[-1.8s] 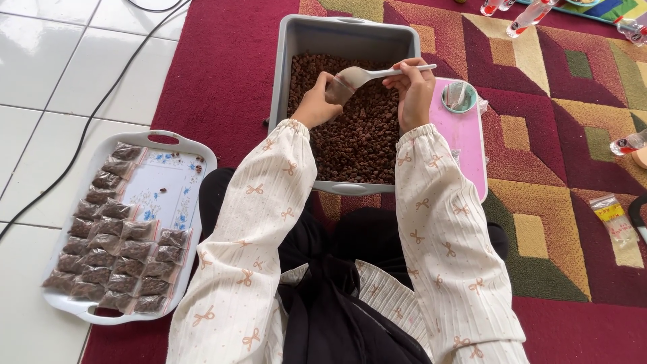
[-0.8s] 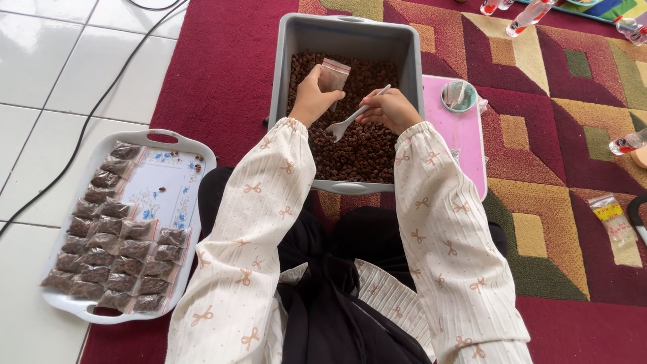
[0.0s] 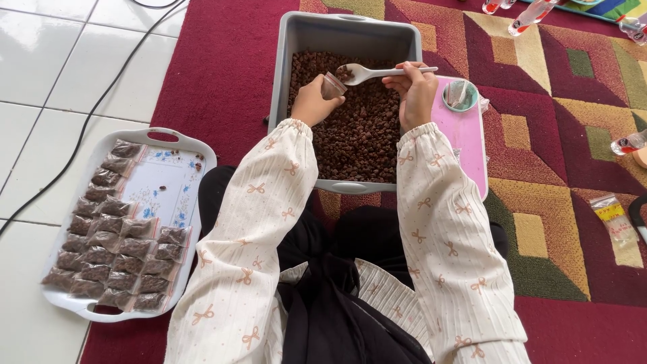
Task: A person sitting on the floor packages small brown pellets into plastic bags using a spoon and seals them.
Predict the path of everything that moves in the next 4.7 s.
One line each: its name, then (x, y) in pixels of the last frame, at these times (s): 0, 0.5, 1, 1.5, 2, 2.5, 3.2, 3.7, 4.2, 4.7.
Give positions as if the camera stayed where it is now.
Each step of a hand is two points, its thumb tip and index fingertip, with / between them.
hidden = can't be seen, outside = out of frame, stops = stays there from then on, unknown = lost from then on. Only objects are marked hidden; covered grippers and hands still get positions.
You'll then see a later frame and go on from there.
white plastic spoon: (374, 73) (373, 74) (378, 74) (383, 73) (383, 73) (352, 117) (366, 87) (369, 77) (389, 65) (349, 118)
small zip bag of brown pellets: (333, 87) (336, 88) (342, 95) (344, 93) (334, 75) (330, 70) (328, 77) (333, 88) (343, 88) (336, 77)
left hand: (340, 102)/(330, 91) (347, 104)/(334, 91) (349, 104)/(343, 91) (347, 103)/(346, 94) (338, 80)/(336, 70) (348, 81)/(335, 67) (336, 87)/(324, 79) (342, 103)/(331, 89) (338, 101)/(339, 89) (334, 87)/(333, 79)
right hand: (407, 65)/(403, 65) (404, 64)/(402, 64) (412, 62)/(408, 63) (418, 64)/(413, 63) (405, 64)/(402, 64) (368, 96)/(364, 101) (394, 76)/(387, 78) (400, 68)/(396, 68) (418, 61)/(413, 61) (365, 98)/(361, 103)

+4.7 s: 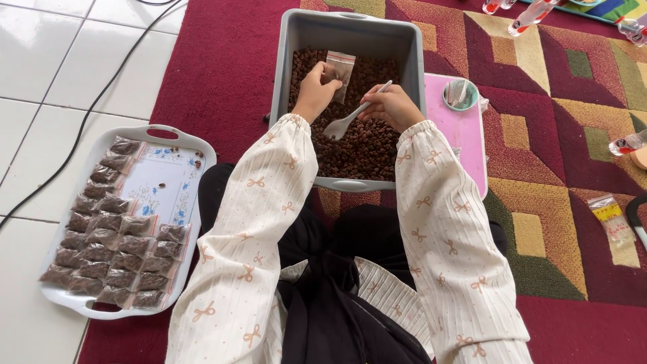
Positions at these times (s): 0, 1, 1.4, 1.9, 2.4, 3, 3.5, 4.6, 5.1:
white plastic spoon: (352, 116) (380, 69) (379, 65) (371, 71) (383, 72) (354, 109) (363, 93) (377, 63) (377, 75)
small zip bag of brown pellets: (339, 75) (339, 82) (345, 88) (353, 91) (359, 87) (340, 70) (336, 68) (351, 86) (356, 91)
left hand: (337, 84)/(336, 76) (342, 97)/(335, 90) (342, 100)/(344, 90) (356, 101)/(357, 80) (358, 78)/(359, 69) (356, 79)/(343, 65) (345, 76)/(340, 61) (353, 97)/(353, 78) (363, 87)/(362, 79)
right hand: (368, 96)/(364, 101) (413, 62)/(409, 62) (410, 60)/(406, 58) (369, 76)/(371, 72) (375, 73)/(376, 70) (365, 95)/(364, 97) (385, 80)/(381, 82) (383, 66)/(383, 65) (367, 82)/(370, 77)

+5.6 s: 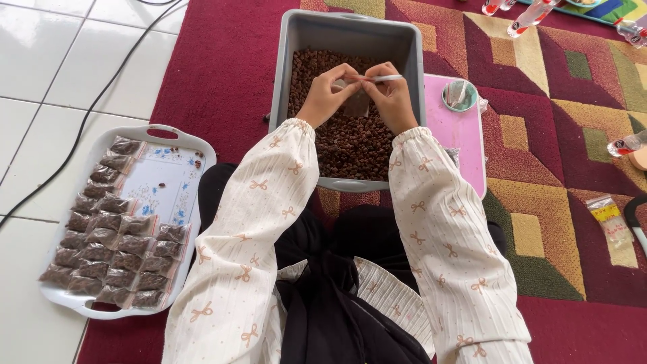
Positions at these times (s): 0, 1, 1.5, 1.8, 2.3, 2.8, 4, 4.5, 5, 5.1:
white plastic spoon: (372, 79) (374, 124) stops
small zip bag of brown pellets: (355, 98) (393, 130) (488, 173) (471, 179) (471, 184) (500, 202) (135, 143) (145, 125) (149, 126) (152, 129)
small zip bag of brown pellets: (452, 156) (452, 156) (452, 156) (446, 161) (448, 167) (474, 221) (109, 183) (109, 149) (118, 130) (119, 131)
left hand: (362, 88)/(361, 83) (391, 119)/(390, 122) (477, 186)/(487, 151) (441, 188)/(449, 161) (443, 187)/(449, 179) (467, 216)/(471, 208) (124, 184)/(119, 186) (129, 152)/(126, 158) (147, 144)/(137, 140) (150, 145)/(140, 141)
right hand: (362, 84)/(365, 82) (390, 140)/(395, 125) (487, 167)/(492, 167) (475, 171)/(480, 170) (476, 174)/(482, 175) (521, 198)/(529, 205) (137, 139)/(136, 137) (158, 124)/(151, 122) (167, 126)/(159, 123) (170, 131)/(159, 128)

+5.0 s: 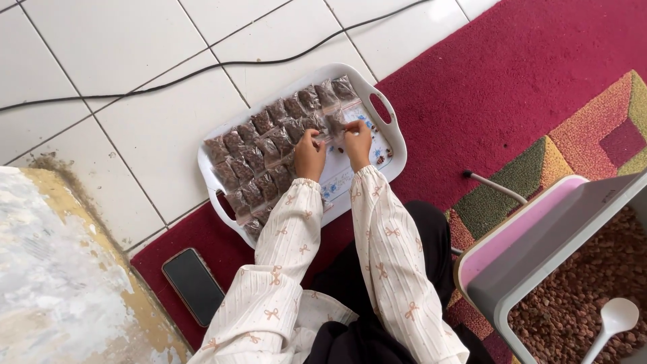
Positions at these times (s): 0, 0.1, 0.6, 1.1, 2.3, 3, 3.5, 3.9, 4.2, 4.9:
small zip bag of brown pellets: (335, 123) (335, 127) (332, 124) (304, 193) stops
small zip bag of brown pellets: (316, 127) (316, 130) (312, 126) (283, 195) stops
empty clear zip bag: hidden hidden hidden hidden hidden outside outside outside (640, 262) (624, 249)
left hand: (323, 145)/(318, 136) (325, 149)/(320, 139) (327, 156)/(320, 133) (359, 142)/(350, 106) outside (635, 332)/(634, 330) outside outside (617, 265)/(614, 265) (628, 250)/(602, 247)
right hand: (350, 136)/(346, 127) (348, 142)/(342, 132) (342, 141)/(337, 126) (371, 120)/(369, 101) outside outside outside outside outside (629, 260)/(628, 255)

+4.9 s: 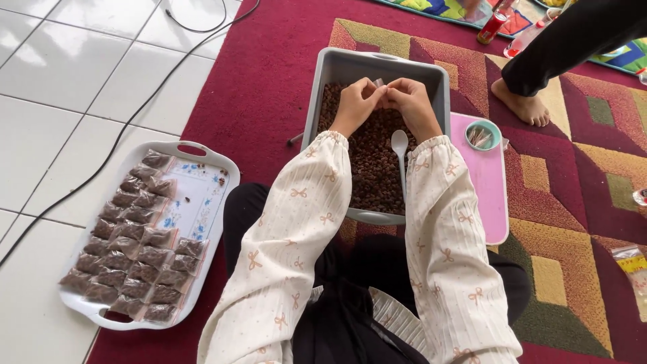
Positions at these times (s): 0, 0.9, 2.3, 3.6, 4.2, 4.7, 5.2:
white plastic spoon: (401, 159) (401, 159) (386, 137) (402, 120) (398, 109) (398, 123) (383, 156)
empty clear zip bag: (381, 88) (384, 98) (371, 104) (374, 115) (372, 112) (374, 107) (367, 107)
left hand: (385, 88)/(378, 97) (386, 106)/(382, 101) (385, 102)/(373, 95) (389, 122)/(379, 105) (385, 119)/(376, 102) (385, 117)/(375, 101) (378, 110)/(369, 94)
right hand: (384, 91)/(383, 89) (390, 97)/(389, 96) (393, 150)/(396, 150) (402, 109)/(401, 111) (399, 104)/(395, 107) (404, 105)/(402, 107) (387, 135)/(375, 135)

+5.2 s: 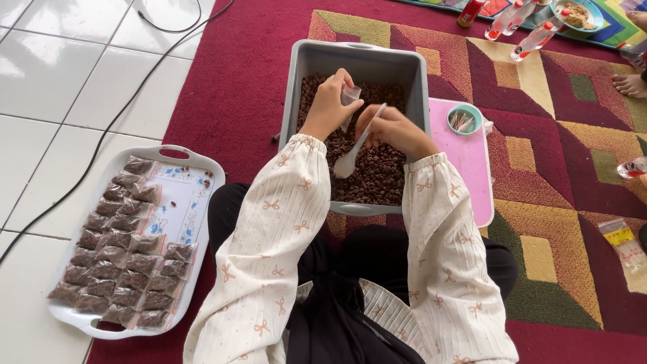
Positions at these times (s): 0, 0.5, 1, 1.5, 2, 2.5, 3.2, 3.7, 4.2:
white plastic spoon: (356, 148) (383, 111) (349, 153) (340, 151) (364, 122) (381, 156) (388, 106) (377, 126) (375, 127)
right hand: (370, 127)/(359, 128) (393, 102)/(384, 105) (361, 131)/(347, 126) (349, 137)/(341, 139) (378, 107)/(369, 106) (382, 127)/(377, 130) (397, 92)/(404, 96) (392, 106)/(394, 107) (391, 105)/(392, 109)

